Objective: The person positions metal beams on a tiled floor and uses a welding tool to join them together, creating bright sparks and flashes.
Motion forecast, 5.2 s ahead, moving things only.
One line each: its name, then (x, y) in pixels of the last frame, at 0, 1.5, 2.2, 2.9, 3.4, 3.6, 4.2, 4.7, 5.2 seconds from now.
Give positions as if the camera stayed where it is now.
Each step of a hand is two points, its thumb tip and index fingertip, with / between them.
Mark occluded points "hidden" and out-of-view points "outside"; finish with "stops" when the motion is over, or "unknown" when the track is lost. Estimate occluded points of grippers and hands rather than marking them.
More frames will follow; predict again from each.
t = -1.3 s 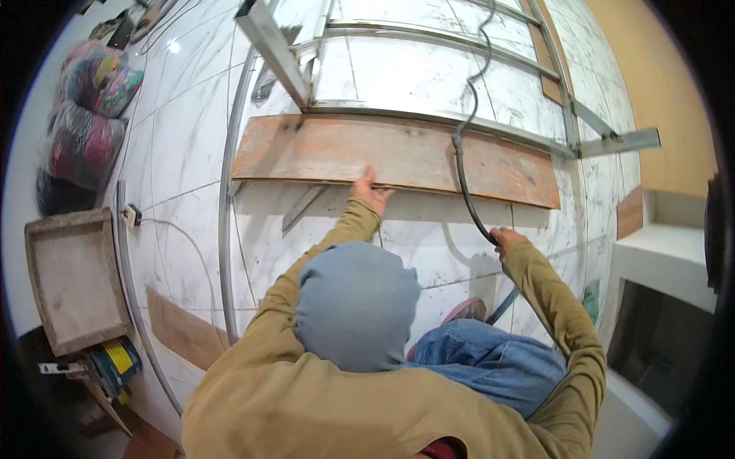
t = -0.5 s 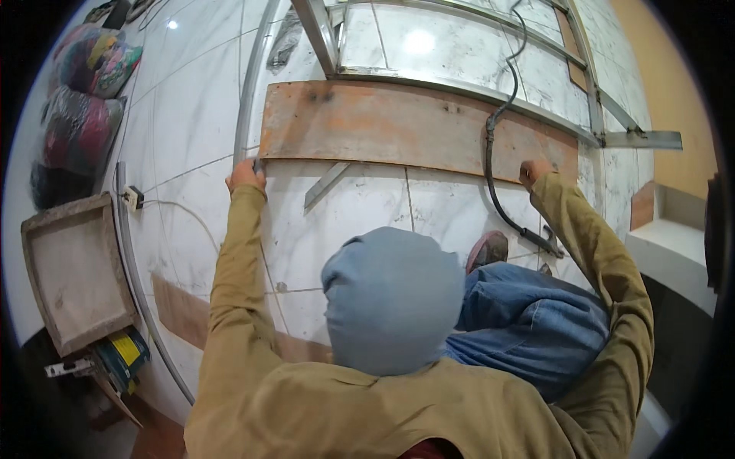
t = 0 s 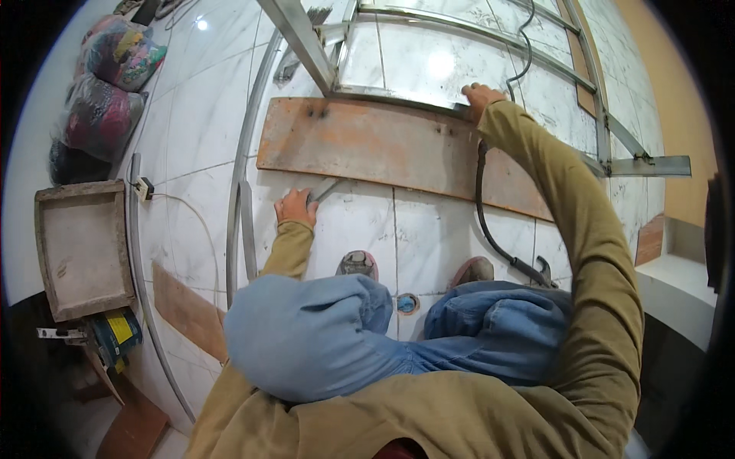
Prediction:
long reddish wooden plank: (408, 147) (410, 181) (442, 142) (423, 125) (420, 135) stops
black welding electrode holder with cable: (491, 241) (491, 241) (491, 241) (491, 241) (491, 241) (493, 235) (514, 246) stops
large welded metal frame: (477, 34) (501, 35) (482, 38) (460, 28) (515, 54) stops
short gray metal bar: (322, 190) (309, 245) (309, 245) (309, 245) (316, 237) (319, 234) (306, 184) (377, 149) (373, 128)
left hand: (316, 207)/(308, 193) (255, 168)/(251, 172) (297, 143)/(280, 137) (315, 153)/(302, 133) (300, 264)/(296, 243) (302, 261)/(298, 237) (314, 203)/(296, 182) (378, 116)/(358, 110) (398, 89)/(396, 79)
right hand: (471, 107)/(468, 96) (468, 115)/(464, 107) (475, 122)/(471, 113) (477, 118)/(474, 110) (477, 112)/(481, 109) (465, 182)/(476, 172) (445, 197)/(451, 189) (394, 172)/(386, 156) (443, 161)/(443, 152)

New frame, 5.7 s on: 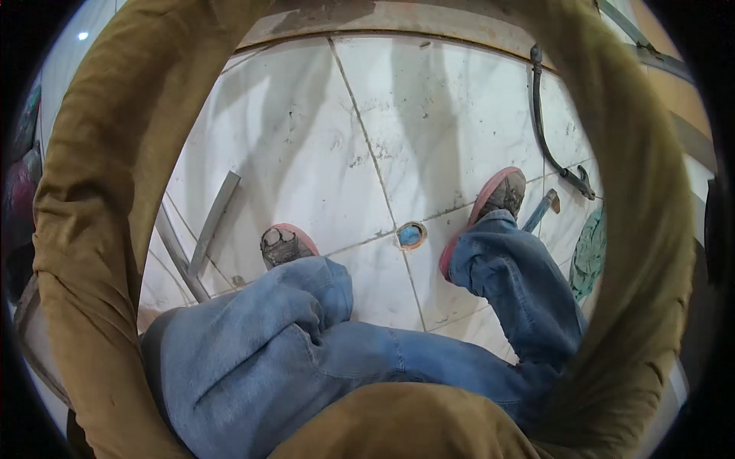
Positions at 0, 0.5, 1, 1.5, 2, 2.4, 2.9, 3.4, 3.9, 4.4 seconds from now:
short gray metal bar: outside outside outside outside outside outside outside outside (178, 50) (155, 110)
left hand: outside outside outside outside outside outside outside outside (171, 105)/(158, 103) (164, 103)/(155, 91)

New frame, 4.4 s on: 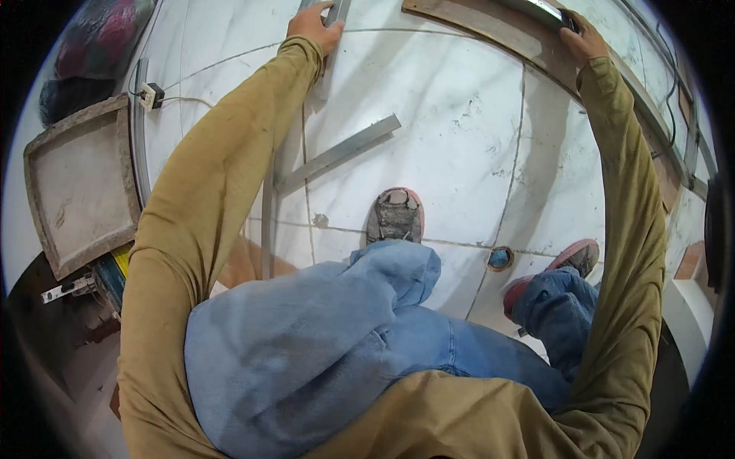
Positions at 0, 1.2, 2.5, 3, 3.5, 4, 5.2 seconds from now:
short gray metal bar: (335, 21) hidden hidden outside outside outside (399, 6)
short gray metal bar: (339, 153) outside hidden (548, 0) outside (322, 3) outside
left hand: (341, 21)/(334, 7) (551, 8)/outside outside outside outside (330, 21)/(313, 9) (386, 15)/outside
right hand: (565, 29)/(563, 11) (546, 20)/(548, 4) (546, 24)/(548, 6) (547, 26)/(552, 11) (575, 43)/(562, 16) (556, 34)/(553, 11) unknown

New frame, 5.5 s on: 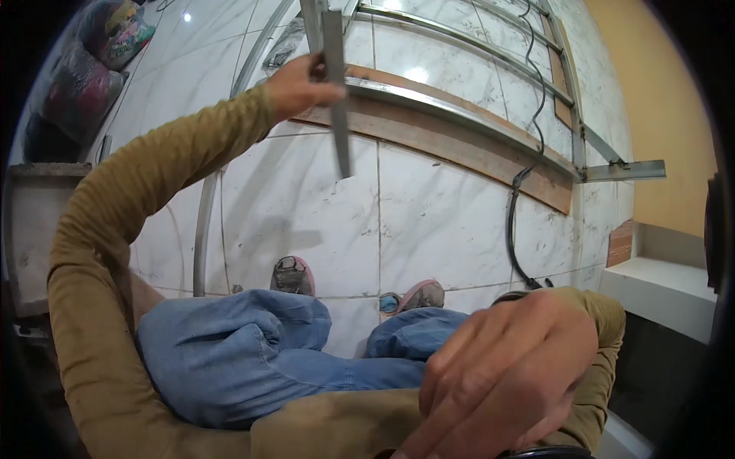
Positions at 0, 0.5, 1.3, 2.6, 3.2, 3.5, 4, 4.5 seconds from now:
short gray metal bar: (338, 92) (382, 68) (372, 62) (389, 59) (406, 78) (385, 54) (360, 54) (371, 60)
left hand: (345, 88)/(341, 70) (374, 48)/(364, 50) (383, 63)/(372, 59) (388, 46)/(389, 42) (400, 81)/(404, 68) (398, 78)/(405, 77) (383, 90)/(397, 82) (384, 62)/(370, 65)
right hand: (485, 458)/outside (427, 116)/(426, 97) (414, 104)/(415, 95) (405, 113)/(412, 98) (447, 87)/(451, 65) (422, 105)/(418, 87) (408, 101)/(406, 93) (414, 102)/(412, 94)

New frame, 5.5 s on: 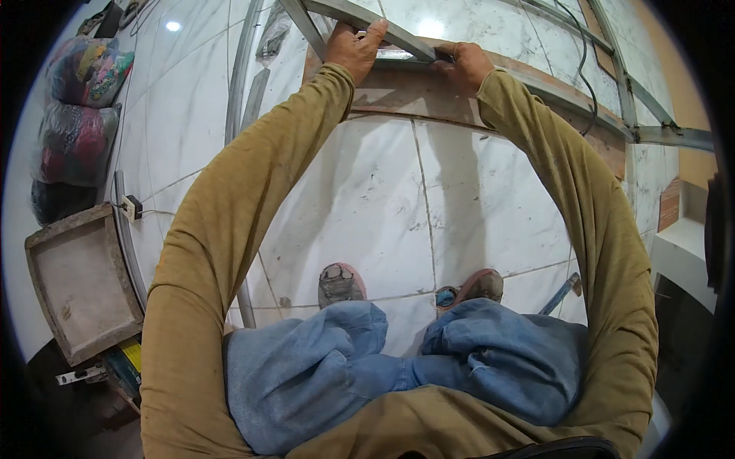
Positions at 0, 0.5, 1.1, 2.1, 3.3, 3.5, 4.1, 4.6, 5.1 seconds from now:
short gray metal bar: (373, 25) (399, 40) (358, 27) (344, 34) (387, 26) (403, 25) (410, 37) hidden hidden
left hand: (386, 32)/(373, 22) (394, 30)/(383, 34) (395, 30)/(385, 34) (367, 28)/(363, 30) (406, 34)/(397, 28) (420, 33)/(412, 25) (411, 35)/(398, 29) (401, 27)/(395, 29) (393, 25)/(389, 35)
right hand: (439, 62)/(433, 52) (434, 63)/(431, 53) (431, 63)/(431, 48) (431, 65)/(433, 57) (490, 171)/(469, 106) unknown

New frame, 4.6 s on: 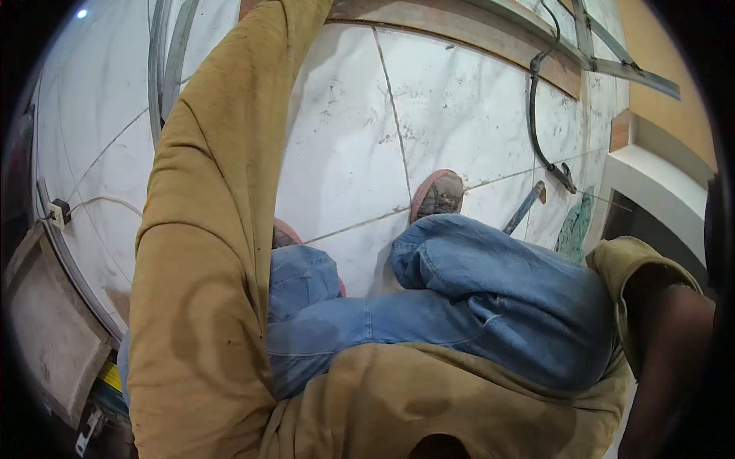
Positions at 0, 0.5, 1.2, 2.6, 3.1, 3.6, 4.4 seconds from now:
right hand: (603, 3)/outside outside outside outside outside outside outside

